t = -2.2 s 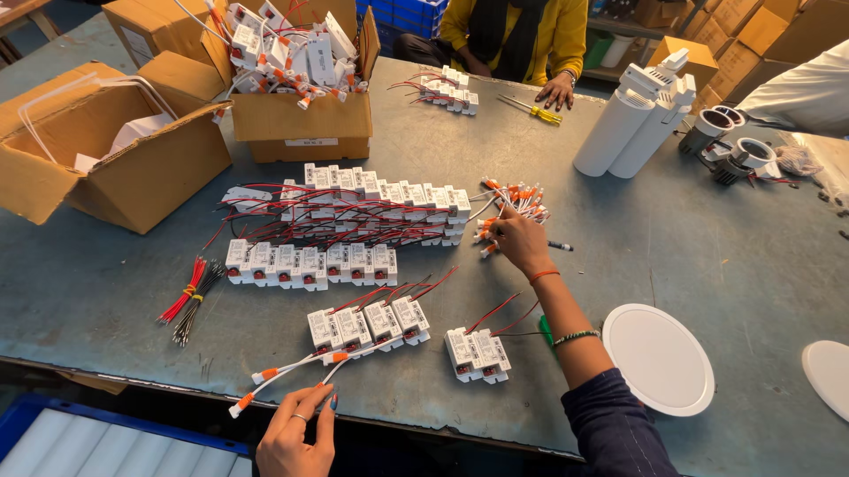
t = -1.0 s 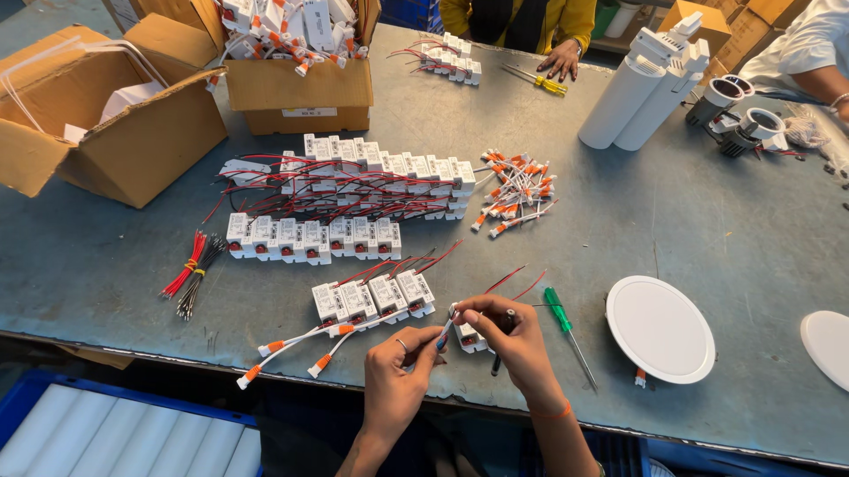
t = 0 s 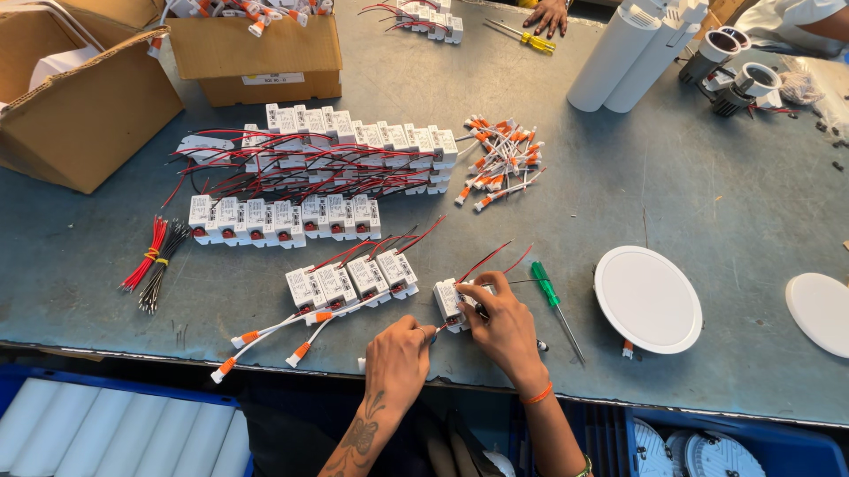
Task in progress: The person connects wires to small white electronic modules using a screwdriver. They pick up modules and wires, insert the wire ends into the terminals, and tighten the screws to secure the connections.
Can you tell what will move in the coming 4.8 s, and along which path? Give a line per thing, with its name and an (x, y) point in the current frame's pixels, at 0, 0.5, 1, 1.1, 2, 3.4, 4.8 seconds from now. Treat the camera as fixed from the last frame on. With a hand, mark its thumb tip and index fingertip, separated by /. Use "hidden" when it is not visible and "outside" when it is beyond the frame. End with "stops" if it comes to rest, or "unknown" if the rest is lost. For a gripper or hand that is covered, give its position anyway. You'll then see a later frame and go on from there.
white driver module: (448, 299) (446, 307) (446, 307) (446, 306) (450, 308) (446, 297) (431, 255)
white cable with orange connector: (432, 334) (373, 332) (379, 346) (380, 341) (380, 346) (401, 336) (392, 298)
black pen-style screwdriver: (528, 339) (523, 331) (523, 334) (522, 334) (478, 318) (530, 338) (567, 278)
left hand: (429, 336)/(435, 331) (425, 341)/(430, 337) (430, 351)/(434, 348) (430, 351)/(435, 347) (433, 356)/(435, 351) (374, 340)/(371, 317) (423, 346)/(432, 327)
right hand: (461, 305)/(460, 290) (460, 313)/(453, 295) (459, 315)/(454, 300) (461, 315)/(455, 301) (523, 270)/(506, 312) (456, 320)/(450, 308) (545, 251)/(552, 258)

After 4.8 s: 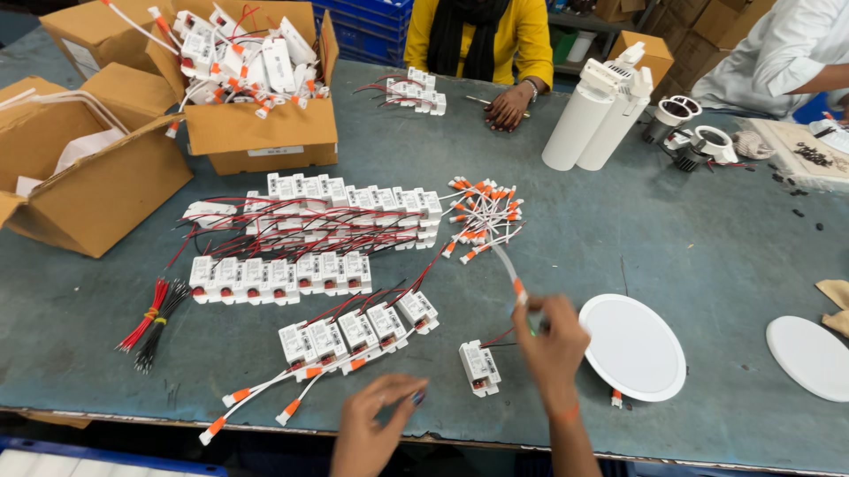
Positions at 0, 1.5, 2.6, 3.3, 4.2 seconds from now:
white cable with orange connector: (509, 270) (454, 386) (458, 387) (464, 384) (466, 383)
black pen-style screwdriver: (544, 326) (484, 430) (531, 392) stops
left hand: (410, 397)/(419, 378) (446, 392)/(449, 387) (453, 386)/(453, 385) (461, 384)/(461, 383) (463, 386)/(466, 380)
right hand: (522, 301)/(530, 307) (475, 384)/(467, 385) (502, 372)/(506, 361) (498, 369)/(501, 359) (499, 369)/(499, 358)

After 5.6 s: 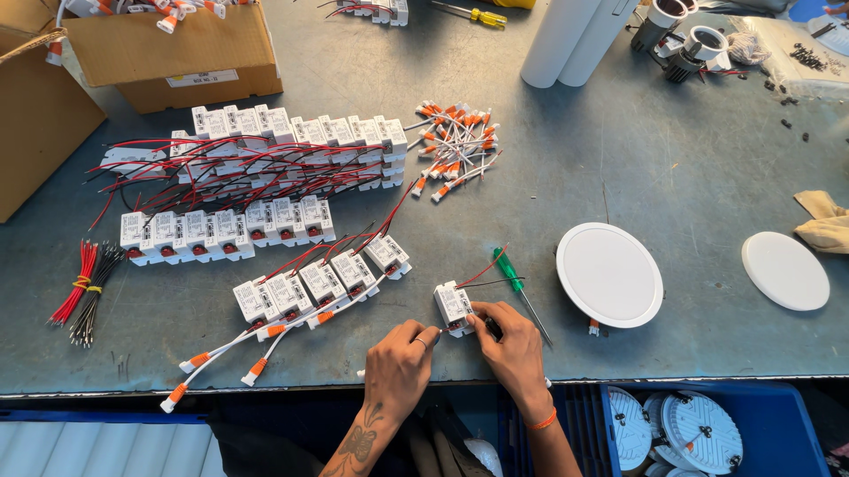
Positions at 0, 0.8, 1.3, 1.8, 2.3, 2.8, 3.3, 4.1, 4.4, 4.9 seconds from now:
white driver module: (452, 306) (452, 305) (453, 307) (434, 317) (434, 320) (430, 323) stops
white cable with orange connector: (436, 334) (436, 332) (435, 331) (437, 343) (431, 355) (429, 360) (427, 357) (425, 356) (428, 363) (410, 371)
black pen-style screwdriver: (509, 342) (509, 342) (509, 346) (508, 350) (494, 360) (479, 353) (433, 344) (414, 348) (444, 360) (482, 385)
left hand: (429, 341)/(434, 332) (434, 340)/(435, 329) (432, 336)/(436, 326) (437, 346)/(435, 343) (435, 353)/(433, 349) (434, 354)/(432, 352) (431, 355)/(429, 351) (430, 355)/(429, 352) (432, 364)/(430, 357) (402, 377)/(399, 361)
right hand: (469, 317)/(470, 305) (469, 316)/(468, 304) (469, 319)/(469, 305) (458, 320)/(452, 309) (449, 325)/(453, 315) (562, 305)/(526, 336) (500, 283)/(488, 324) (464, 305)/(463, 340) (493, 315)/(482, 341) (420, 330)/(432, 290)

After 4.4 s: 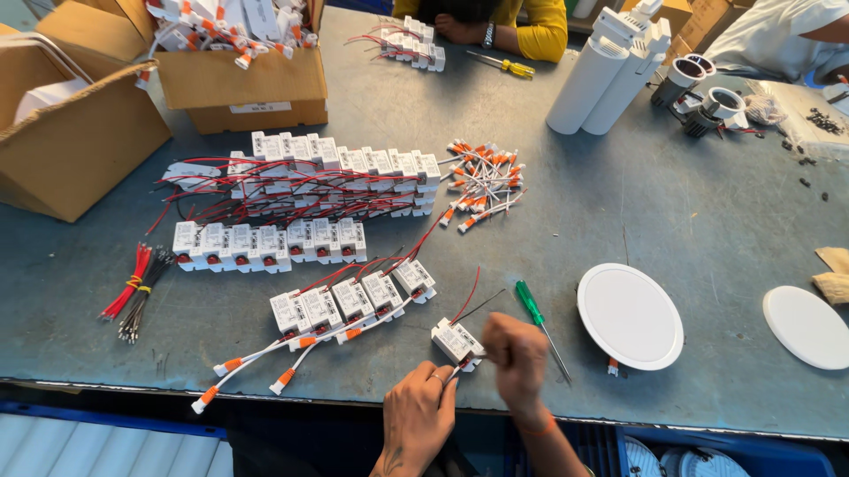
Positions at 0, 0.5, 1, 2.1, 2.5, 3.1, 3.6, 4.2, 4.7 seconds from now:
white driver module: (414, 278) (414, 278) (414, 278) (414, 278) (414, 278) (414, 278) (414, 278) (384, 275) hidden
white driver module: (456, 342) (448, 335) (425, 259) (425, 267) (425, 267) (425, 267) (425, 267) (410, 270) (415, 272)
white cable with orange connector: (451, 376) (433, 382) (370, 319) stops
black pen-style screwdriver: (488, 355) (521, 383) (491, 313) (523, 357) (527, 359) (503, 335) (506, 325) stops
set of three white modules: (326, 240) (326, 240) (326, 240) (326, 240) (326, 240) (326, 240) (326, 240) (326, 240) (304, 227)
white driver module with cable: (291, 314) (291, 314) (291, 314) (291, 314) (291, 314) (291, 314) (291, 314) (269, 303) (282, 305)
white driver module with cable: (320, 309) (320, 309) (320, 309) (320, 309) (320, 309) (320, 309) (320, 309) (299, 301) (309, 300)
left hand: (452, 380)/(450, 373) (422, 390)/(420, 376) (341, 407)/(340, 389) unknown
right hand: (517, 331)/(504, 358) (442, 346)/(455, 308) (424, 266)/(433, 243) (465, 309)/(467, 289) (468, 315)/(464, 293) (474, 313)/(477, 295) (425, 292)/(440, 244) (393, 300)/(399, 248) (315, 253)/(326, 203)

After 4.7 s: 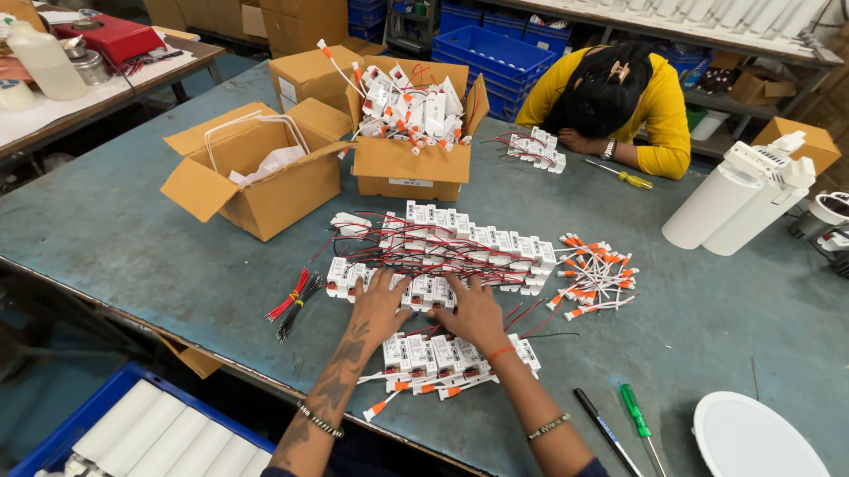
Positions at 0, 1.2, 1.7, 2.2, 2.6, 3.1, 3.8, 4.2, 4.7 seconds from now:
set of three white modules: (427, 291) (446, 297) (479, 289) (538, 433) (547, 428) stops
set of four white modules: (356, 280) (356, 280) (356, 280) (356, 280) (356, 280) (373, 283) (377, 280) (383, 278) (421, 345)
left hand: (408, 313)/(407, 278) (424, 313)/(434, 280) (448, 306)/(465, 268) (508, 461)/(517, 415) (424, 362)/(416, 322) (361, 302)/(355, 254) (367, 302)/(374, 265) (372, 301)/(376, 260) (403, 377)/(408, 319)
right hand: (432, 316)/(449, 275) (450, 315)/(460, 276) (475, 313)/(494, 263) (540, 463)/(556, 408) (531, 383)/(540, 342) (390, 318)/(395, 271) (378, 308)/(394, 266) (386, 304)/(404, 262) (426, 382)/(445, 325)

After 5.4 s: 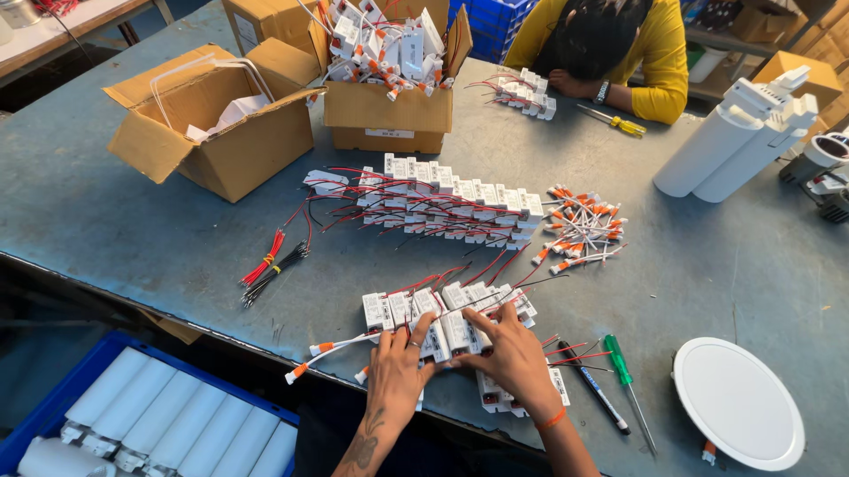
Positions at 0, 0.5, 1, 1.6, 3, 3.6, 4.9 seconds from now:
white driver module: (491, 299) (491, 299) (491, 299) (491, 299) (491, 299) (491, 299) (445, 247)
set of three white modules: (523, 391) (523, 391) (523, 391) (523, 391) (541, 364) (566, 356) (570, 362)
set of four white modules: (444, 337) (427, 319) (434, 338) (437, 339) (451, 350) (454, 354) (470, 357)
white driver module with cable: (377, 313) (377, 313) (377, 313) (377, 313) (377, 313) (377, 313) (344, 252)
white driver module with cable: (402, 310) (402, 310) (402, 310) (402, 310) (402, 310) (402, 310) (370, 249)
left hand: (438, 366)/(428, 310) (423, 345)/(414, 291) (428, 348)/(412, 301) (438, 358)/(426, 309) (443, 374)/(426, 297) (447, 375)/(425, 300) (385, 289)/(383, 251)
right hand: (456, 363)/(464, 306) (438, 345)/(445, 290) (447, 375)/(447, 319) (453, 349)/(463, 305) (506, 400)/(554, 343) (525, 372)/(547, 334) (448, 302)/(448, 241)

